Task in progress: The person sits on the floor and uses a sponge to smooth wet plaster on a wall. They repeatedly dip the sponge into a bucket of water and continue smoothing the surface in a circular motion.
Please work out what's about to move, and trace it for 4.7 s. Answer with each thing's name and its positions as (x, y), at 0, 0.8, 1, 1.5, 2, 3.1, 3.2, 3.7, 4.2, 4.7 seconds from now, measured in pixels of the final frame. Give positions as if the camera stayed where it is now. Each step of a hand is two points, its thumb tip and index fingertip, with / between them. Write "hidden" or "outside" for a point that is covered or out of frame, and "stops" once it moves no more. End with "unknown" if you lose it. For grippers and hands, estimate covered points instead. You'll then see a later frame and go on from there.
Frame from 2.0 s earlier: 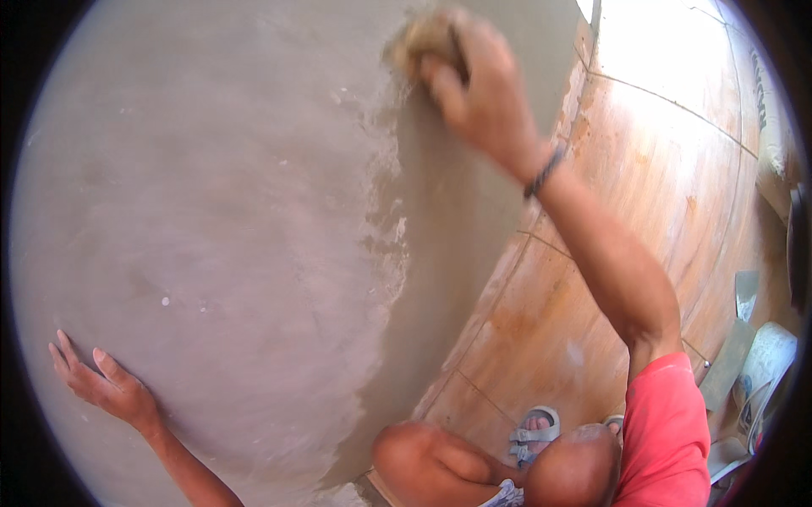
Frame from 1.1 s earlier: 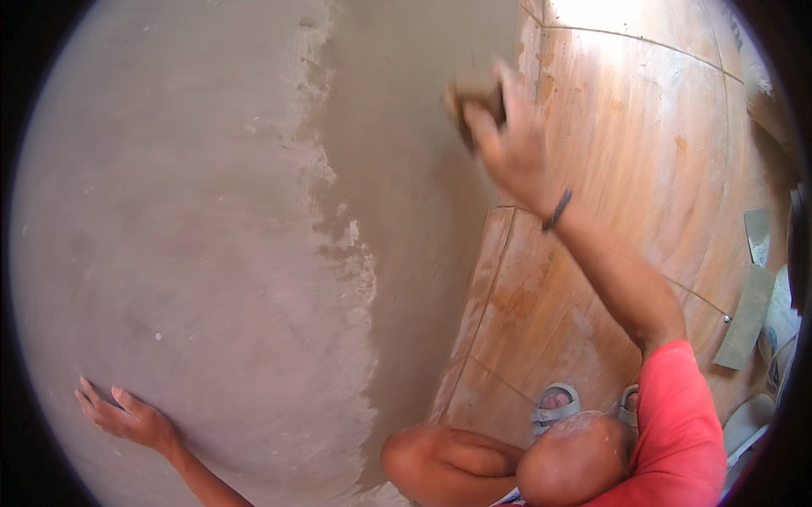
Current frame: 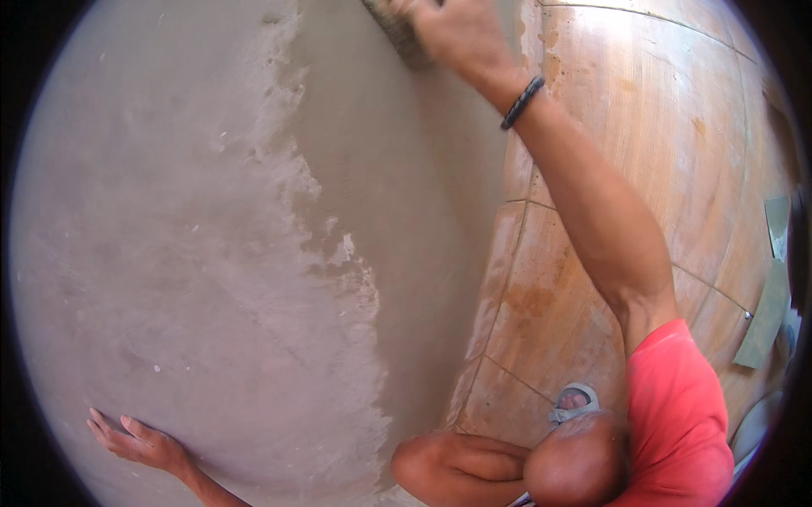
small plastering float with a wooden block handle: (401, 25) (406, 308) (400, 101) (520, 89) (463, 204) (396, 381) (403, 234) (455, 348) (718, 333) hidden
left hand: (119, 419)/(90, 409) (118, 419)/(89, 410) (116, 420)/(88, 410) (115, 423)/(89, 414) (115, 423)/(89, 414) (117, 416)/(89, 405) (118, 413)/(90, 404) (121, 395)/(94, 393) (418, 266)/(387, 203) (387, 224)/(361, 163)
right hand: (409, 16)/outside (424, 310)/(400, 278) (402, 135)/(405, 78) (510, 103)/(508, 87) (471, 223)/(466, 189) (421, 368)/(394, 345) (419, 264)/(407, 226) (476, 359)/(459, 325) (718, 348)/(738, 292) unknown

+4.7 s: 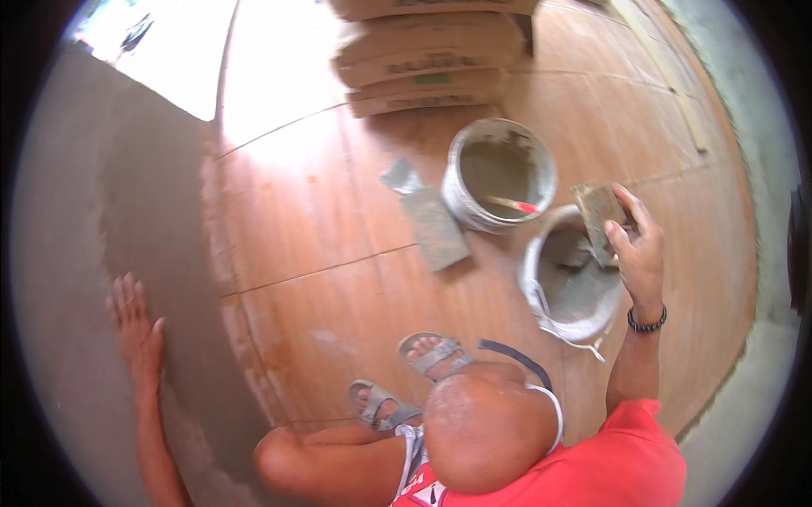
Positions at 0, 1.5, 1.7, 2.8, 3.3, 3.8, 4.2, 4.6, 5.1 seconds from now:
small plastering float with a wooden block handle: (600, 215) (503, 146) (533, 145) (445, 143) (167, 201) (176, 319) (189, 405) (219, 459) (231, 474)
right hand: (611, 227)/(614, 194) (509, 166)/(506, 157) (544, 148)/(535, 136) (434, 194)/(417, 184) (161, 192)/(161, 189) (170, 314)/(167, 293) (195, 410)/(182, 391) (222, 444)/(204, 424) (239, 466)/(221, 455)

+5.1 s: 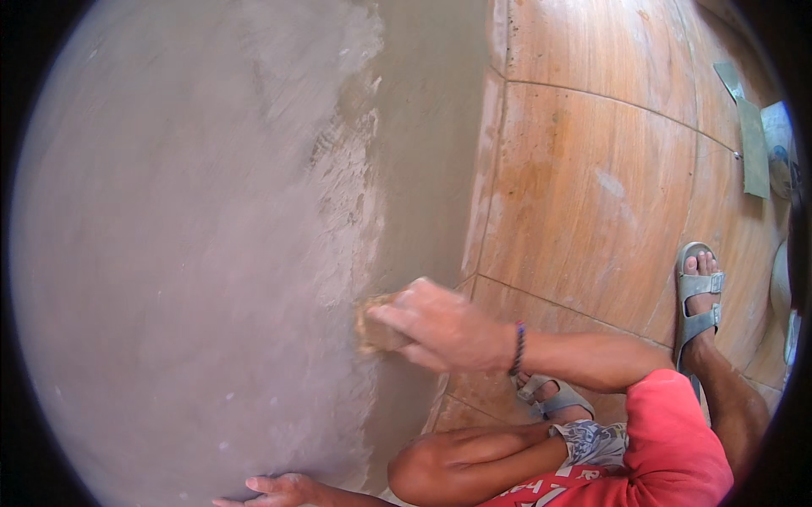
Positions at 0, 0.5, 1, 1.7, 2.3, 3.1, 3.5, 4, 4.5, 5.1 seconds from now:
small plastering float with a wooden block handle: (381, 326) (380, 330) (383, 314) (390, 238) (380, 370) (462, 99) (501, 67) (415, 278) (432, 274) (455, 223)
left hand: (247, 484)/(213, 505) (248, 484)/(213, 498) (260, 496)/(208, 505) (266, 470)/(233, 489) unknown
right hand: (403, 316)/(383, 286) (405, 325)/(383, 289) (406, 307)/(399, 270) (404, 253)/(410, 213) (402, 366)/(388, 333) (465, 95)/(471, 84) (493, 74)/(494, 65) (436, 290)/(430, 248) (446, 271)/(444, 229) (454, 235)/(458, 207)

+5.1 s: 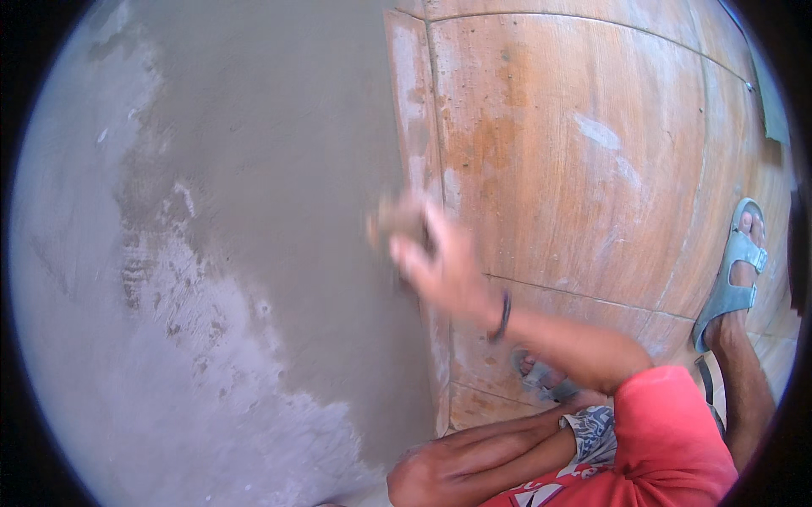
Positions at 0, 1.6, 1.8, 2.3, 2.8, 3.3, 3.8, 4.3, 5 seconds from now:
small plastering float with a wooden block handle: (398, 228) (308, 299) (362, 414) (373, 384) outside (412, 334) (360, 287) (321, 268) (385, 394)
right hand: (399, 245)/(399, 205) (333, 328)/(321, 275) (380, 417)/(351, 389) (396, 390)/(365, 356) outside (430, 330)/(423, 286) (377, 312)/(366, 253) (341, 304)/(331, 236) (414, 410)/(381, 384)

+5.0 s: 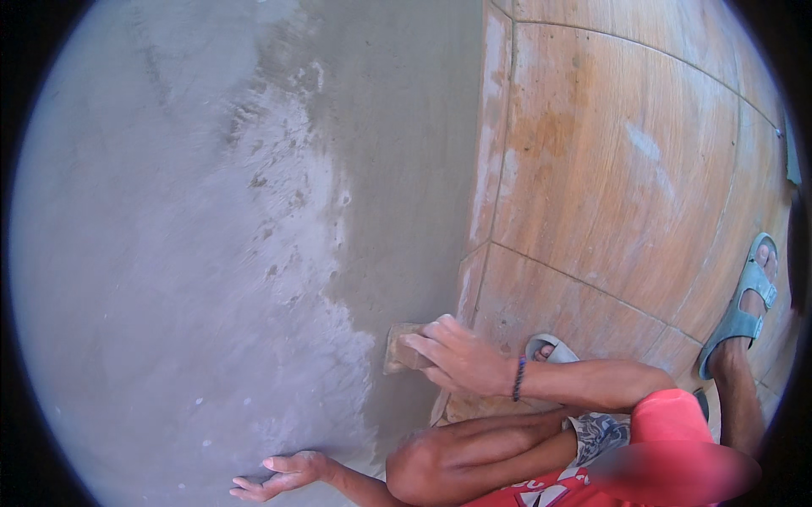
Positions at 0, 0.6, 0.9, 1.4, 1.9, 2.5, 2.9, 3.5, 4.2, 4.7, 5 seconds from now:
small plastering float with a wooden block handle: (406, 349) (409, 327) (356, 236) (393, 318) (399, 337) (349, 321) (352, 311) (323, 278) outside (296, 188) outside
right hand: (429, 372)/(405, 336) (434, 347)/(418, 312) (374, 258)/(369, 205) (409, 335)/(390, 297) (417, 347)/(393, 316) (372, 331)/(345, 302) (371, 288)/(356, 247) (347, 254)/(323, 207) outside (335, 207)/(293, 145) outside

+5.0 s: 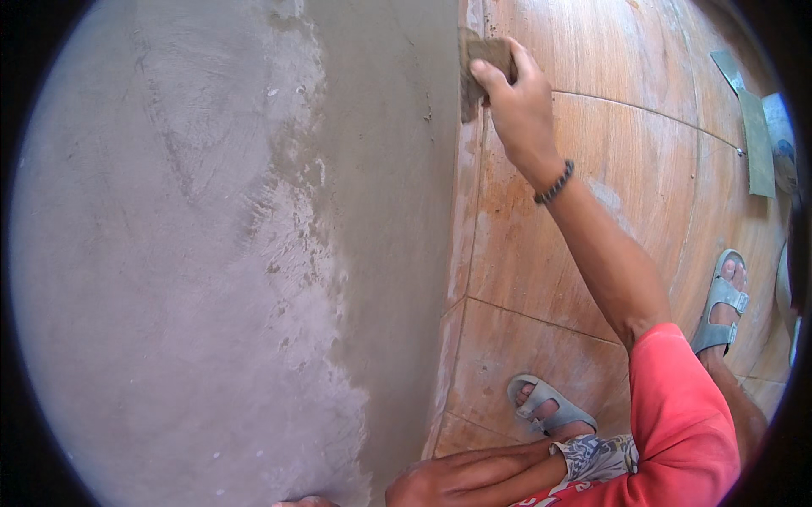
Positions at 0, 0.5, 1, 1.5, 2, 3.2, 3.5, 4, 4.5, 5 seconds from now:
small plastering float with a wooden block handle: (485, 68) (440, 183) (419, 194) (415, 129) (404, 220) (449, 264) (396, 396) (403, 367) (406, 375) (415, 364)
right hand: (478, 73)/(492, 50) (436, 203)/(452, 150) (414, 214)/(428, 167) (407, 113)/(415, 69) (402, 234)/(417, 187) (445, 284)/(457, 238) (407, 410)/(397, 381) (404, 386)/(403, 353) (409, 391)/(407, 358) (413, 384)/(414, 352)

